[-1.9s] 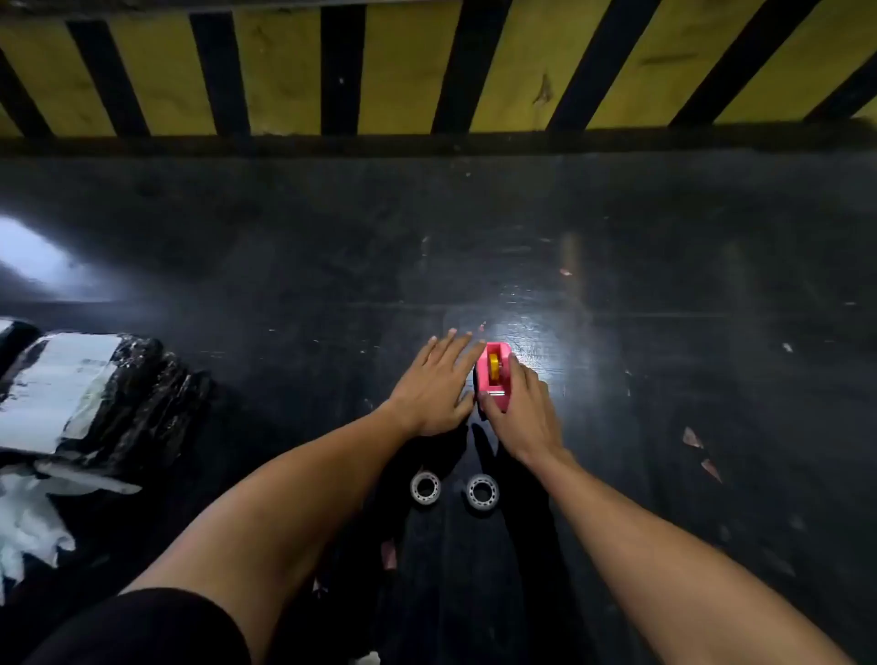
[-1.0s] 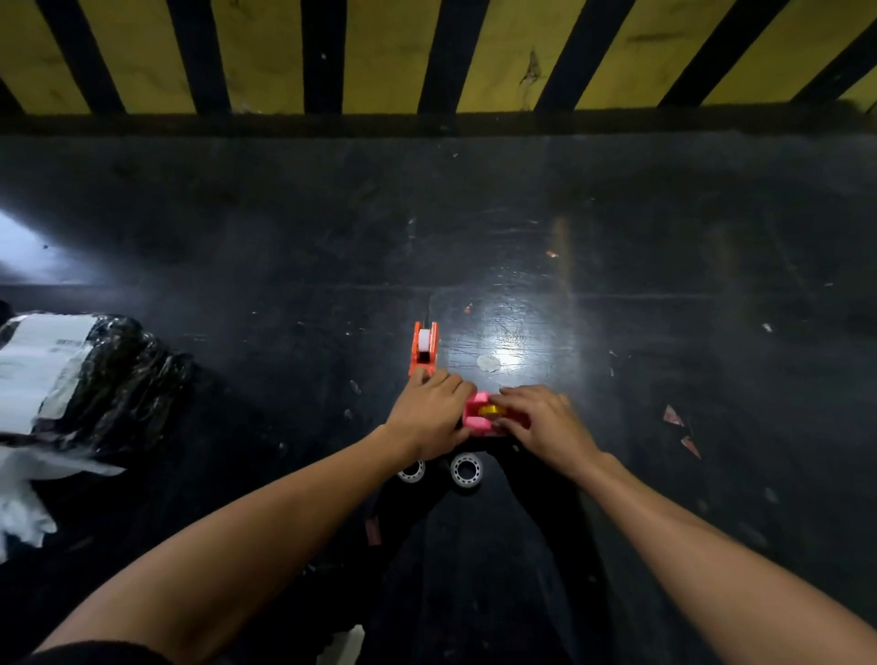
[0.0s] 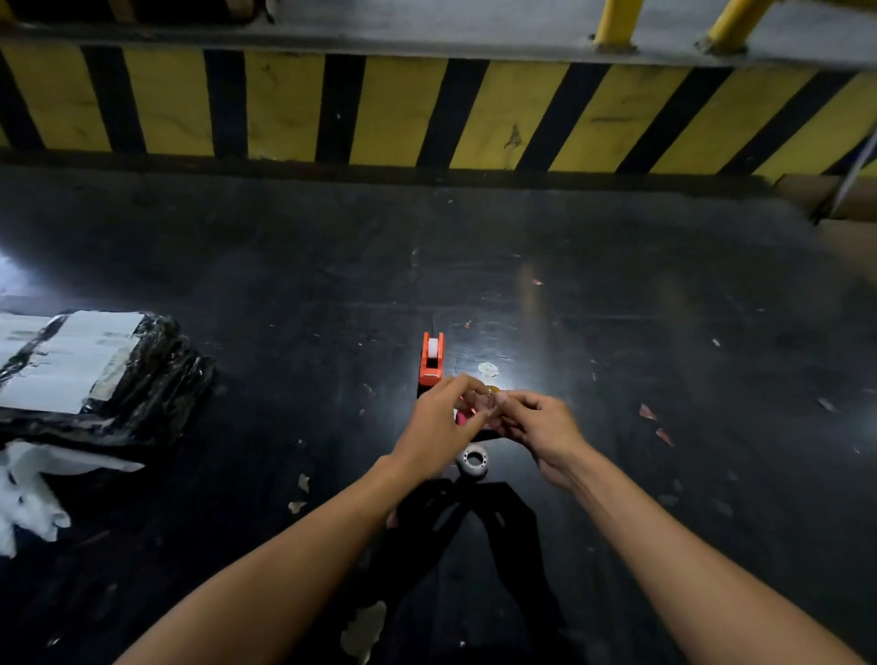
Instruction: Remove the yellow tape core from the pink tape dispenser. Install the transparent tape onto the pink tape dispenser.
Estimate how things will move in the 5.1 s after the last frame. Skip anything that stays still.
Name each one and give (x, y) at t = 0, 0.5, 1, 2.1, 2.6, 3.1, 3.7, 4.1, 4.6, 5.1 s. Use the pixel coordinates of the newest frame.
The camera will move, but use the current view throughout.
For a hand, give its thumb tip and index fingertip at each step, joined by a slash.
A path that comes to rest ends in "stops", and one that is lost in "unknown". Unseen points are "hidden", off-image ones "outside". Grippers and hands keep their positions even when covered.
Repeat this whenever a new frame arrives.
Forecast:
pink tape dispenser: (473, 417) (473, 417) (473, 417) (473, 417) (473, 417) (473, 417) (473, 417) (490, 405) stops
yellow tape roll: (492, 394) (525, 488) hidden (531, 494) stops
transparent tape roll: (473, 461) (473, 461) (474, 459) (479, 385) (473, 394) (477, 410) (495, 405) (493, 399) (482, 404) (484, 402)
clear plastic tape hub: (482, 400) (421, 446) (426, 429) (460, 389) (470, 393) (478, 409) (496, 404) (494, 397) hidden hidden
left hand: (490, 412)/(488, 396) (435, 455)/(435, 440) (443, 428)/(441, 418) (472, 395)/(469, 379) (476, 396)/(474, 379) (479, 403)/(475, 392) (482, 417)/(470, 393) (476, 416)/(477, 386) (475, 410)/(476, 389) (474, 402)/(477, 392)
right hand: (495, 397)/(488, 399) (523, 502)/(532, 497) (475, 473)/(476, 444) (481, 372)/(492, 387) (481, 379)/(471, 383) (479, 399)/(480, 405) (493, 406)/(502, 392) (493, 397)/(498, 391) (492, 406)/(484, 395) (498, 397)/(491, 398)

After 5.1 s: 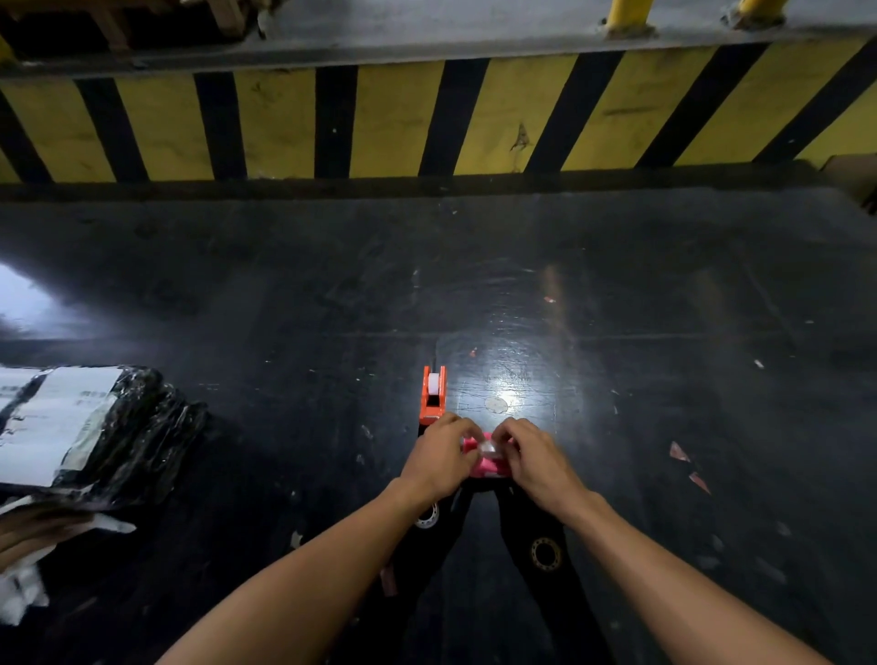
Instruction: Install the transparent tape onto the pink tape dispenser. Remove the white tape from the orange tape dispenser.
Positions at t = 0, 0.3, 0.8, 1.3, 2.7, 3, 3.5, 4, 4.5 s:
pink tape dispenser: (486, 458) (489, 458) (499, 457) (500, 457) (505, 418) (508, 388) (505, 381) (516, 394) (516, 394)
transparent tape roll: (489, 448) (488, 449) (493, 449) (493, 449) (512, 416) (513, 387) stops
orange tape dispenser: (433, 395) (433, 395) (433, 395) (433, 395) (433, 395) (433, 395) (433, 395) (439, 407) (448, 425)
white tape roll: (433, 384) (433, 384) (433, 384) (433, 384) (433, 384) (433, 384) (433, 384) (442, 393) (452, 409)
orange dispenser side cover: hidden hidden hidden hidden hidden hidden hidden (427, 394) (429, 415)
left hand: (478, 449)/(481, 437) (487, 450)/(485, 434) (488, 449)/(483, 436) (487, 450)/(485, 438) (398, 454)/(382, 420) (398, 455)/(382, 422) (396, 438)/(389, 410) (427, 401)/(431, 400) (437, 416)/(436, 411)
right hand: (504, 444)/(497, 445) (501, 448)/(492, 439) (538, 446)/(527, 421) (536, 459)/(535, 441) (491, 429)/(516, 417) (493, 393)/(523, 394) (492, 382)/(515, 354) (444, 405)/(442, 402) (452, 423)/(458, 417)

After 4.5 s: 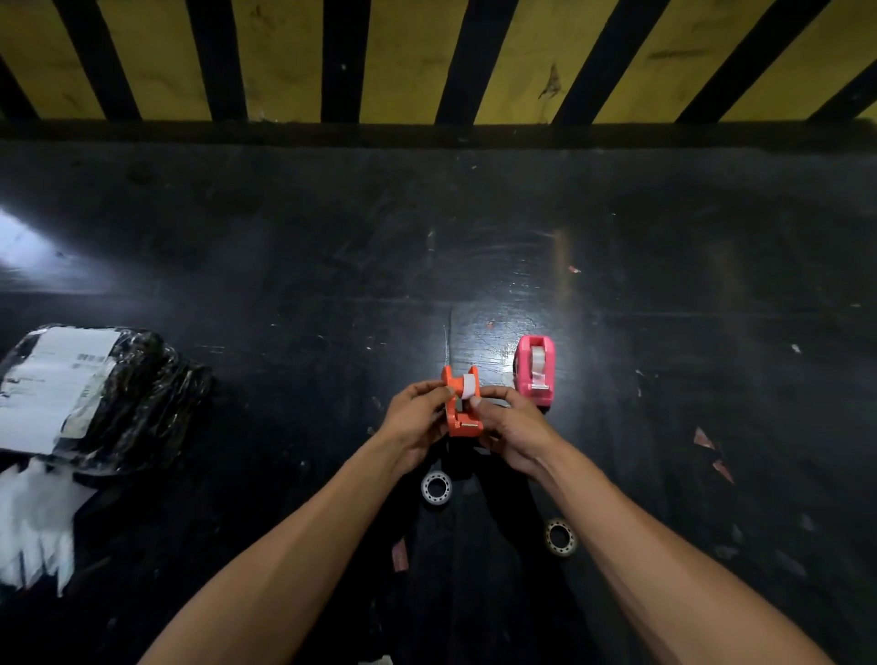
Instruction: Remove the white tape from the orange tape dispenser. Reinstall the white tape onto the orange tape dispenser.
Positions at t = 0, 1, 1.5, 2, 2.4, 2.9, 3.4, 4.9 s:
orange tape dispenser: (465, 403) (468, 432) (495, 425) (492, 433) (488, 447) (474, 452) (476, 454) (485, 452)
white tape roll: (469, 385) (461, 416) (445, 429) (443, 437) stops
translucent whitish tape roll: (436, 488) (436, 488) (436, 488) (441, 489) (442, 476) (452, 429) (465, 436) (486, 431)
orange dispenser side cover: (449, 398) (416, 402) (400, 405) (402, 434) (402, 434) (402, 434) (402, 434) (431, 438)
left hand: (453, 392)/(451, 386) (456, 405)/(458, 413) (453, 435)/(455, 420) (449, 465)/(425, 455) (455, 475)/(426, 461) (454, 444)/(455, 419) (464, 451)/(470, 426) (441, 432)/(433, 393)
right hand: (469, 400)/(476, 395) (463, 432)/(473, 418) (493, 426)/(503, 415) (490, 436)/(500, 423) (485, 451)/(493, 436) (474, 459)/(476, 416) (480, 450)/(481, 414) (491, 449)/(488, 415)

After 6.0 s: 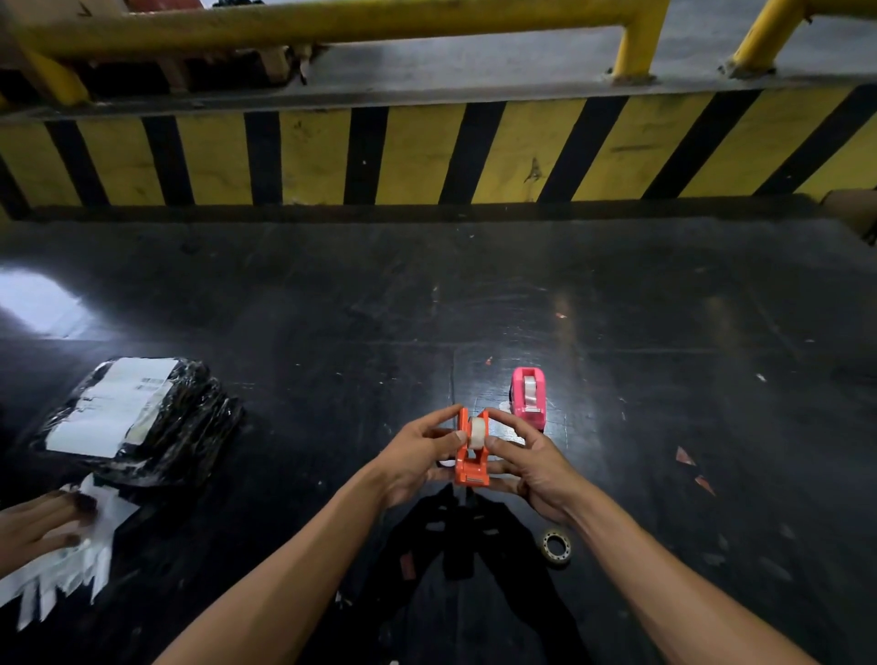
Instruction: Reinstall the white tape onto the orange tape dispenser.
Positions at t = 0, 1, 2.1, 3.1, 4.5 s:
orange tape dispenser: (473, 450) (463, 498) (459, 506) (468, 503) (483, 458)
translucent whitish tape roll: (477, 432) (454, 491) (453, 499) (455, 499) (486, 439)
left hand: (465, 434)/(466, 407) (445, 513)/(448, 465) (451, 516)/(452, 483) (449, 517)/(450, 482) (403, 504)/(388, 466)
right hand: (481, 441)/(482, 413) (489, 512)/(470, 477) (460, 489)/(454, 483) (514, 511)/(498, 496) (465, 450)/(483, 415)

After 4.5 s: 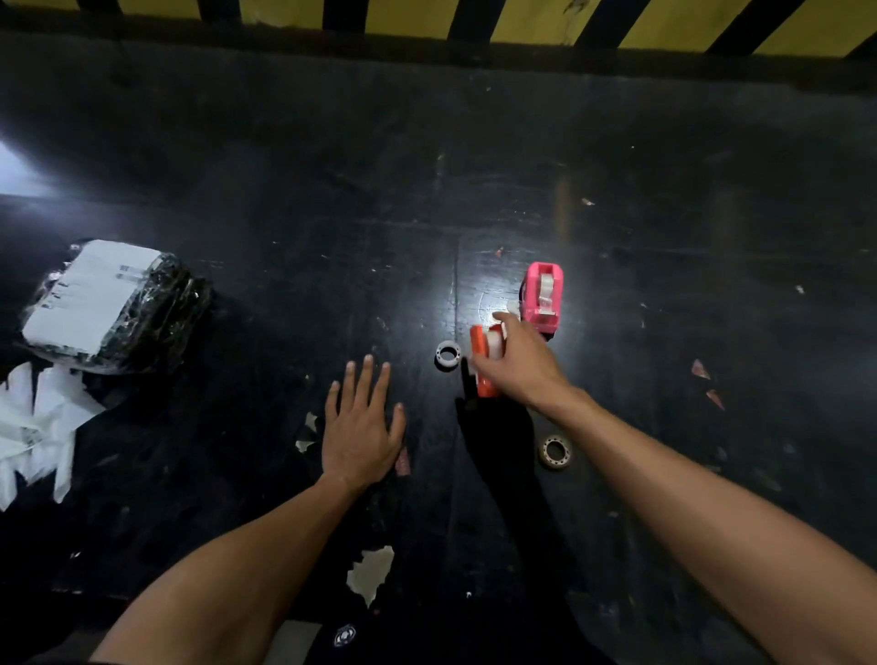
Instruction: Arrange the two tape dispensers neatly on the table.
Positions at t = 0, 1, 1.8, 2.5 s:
orange tape dispenser: (486, 361) (482, 290) stops
white tape roll: (448, 355) (448, 355) (441, 351) (403, 301)
translucent whitish tape roll: (493, 343) hidden (486, 280) (486, 280)
left hand: (398, 404)/(383, 364) (398, 405)/(382, 364) (447, 361)/(447, 340) (407, 308)/(403, 290)
right hand: (471, 355)/(492, 317) (466, 279)/(493, 248) (512, 420)/(506, 406) (446, 301)/(434, 285)

